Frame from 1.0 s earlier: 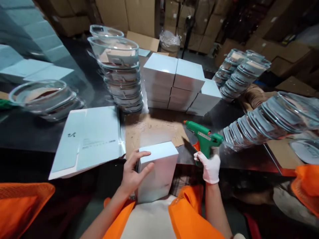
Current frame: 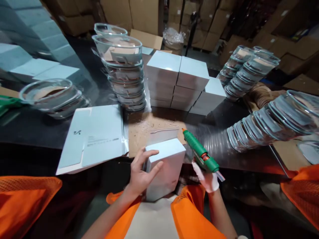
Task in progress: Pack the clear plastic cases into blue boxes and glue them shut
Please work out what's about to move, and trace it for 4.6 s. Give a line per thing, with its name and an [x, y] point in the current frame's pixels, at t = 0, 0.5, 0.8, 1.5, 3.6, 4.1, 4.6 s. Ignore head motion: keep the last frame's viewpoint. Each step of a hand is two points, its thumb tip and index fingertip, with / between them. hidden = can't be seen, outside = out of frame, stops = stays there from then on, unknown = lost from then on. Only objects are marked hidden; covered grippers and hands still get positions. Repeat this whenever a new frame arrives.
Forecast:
green hot glue gun: [200, 153] [192, 140] [195, 138] stops
light blue cardboard box: [165, 169] [165, 169] [171, 172] [164, 176] [184, 154] [176, 146] [165, 151]
clear plastic case: [302, 109] [302, 109] [302, 109] [302, 109] hidden [174, 144] hidden
left hand: [159, 160]/[157, 154] [156, 161]/[154, 155] [161, 162]/[158, 155] [157, 158]/[158, 157] [176, 169]/[163, 138] [160, 166]/[152, 142] unknown
right hand: [191, 160]/[192, 160] [197, 139]/[196, 143] [182, 143]/[178, 138] [178, 165]/[172, 158] unknown

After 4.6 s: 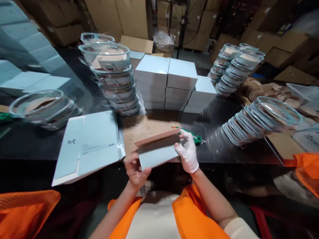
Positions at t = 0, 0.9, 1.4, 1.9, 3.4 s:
green hot glue gun: [193, 137] [195, 134] [193, 162] [182, 161] [188, 134]
light blue cardboard box: [159, 151] [152, 160] [161, 168] [161, 172] [160, 171]
right hand: [173, 144]/[177, 140] [195, 145]/[196, 148] [181, 170]/[186, 168] [178, 168]/[183, 171] [173, 164]/[167, 155]

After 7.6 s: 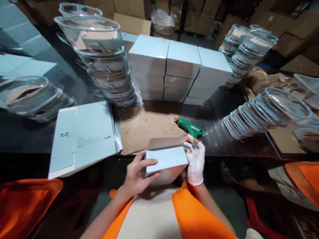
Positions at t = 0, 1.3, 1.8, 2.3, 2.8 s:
green hot glue gun: [190, 128] [181, 159] [198, 148] [192, 133] [190, 131]
light blue cardboard box: [166, 161] [162, 166] [163, 165] [160, 164] [162, 170]
left hand: [157, 170]/[154, 163] [164, 156]/[162, 148] [157, 157]/[155, 149] [150, 157]/[147, 150] [150, 158]/[140, 145]
right hand: [190, 149]/[194, 139] [175, 165]/[180, 168] [191, 157]/[193, 157] [194, 132]/[194, 141] [186, 157]/[173, 146]

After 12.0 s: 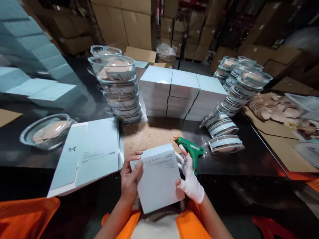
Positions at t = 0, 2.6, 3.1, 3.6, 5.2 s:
green hot glue gun: [191, 149] [191, 149] [191, 149] [191, 149] [179, 179]
light blue cardboard box: [159, 178] [215, 80] stops
light blue cardboard box: [88, 154] [138, 203] [166, 175] [170, 183] [161, 183]
left hand: [141, 162]/[139, 162] [145, 223]/[152, 187] unknown
right hand: [171, 185]/[173, 153] [164, 216]/[149, 205] [175, 191]/[184, 158] [187, 174]/[193, 163] [175, 182]/[178, 184]

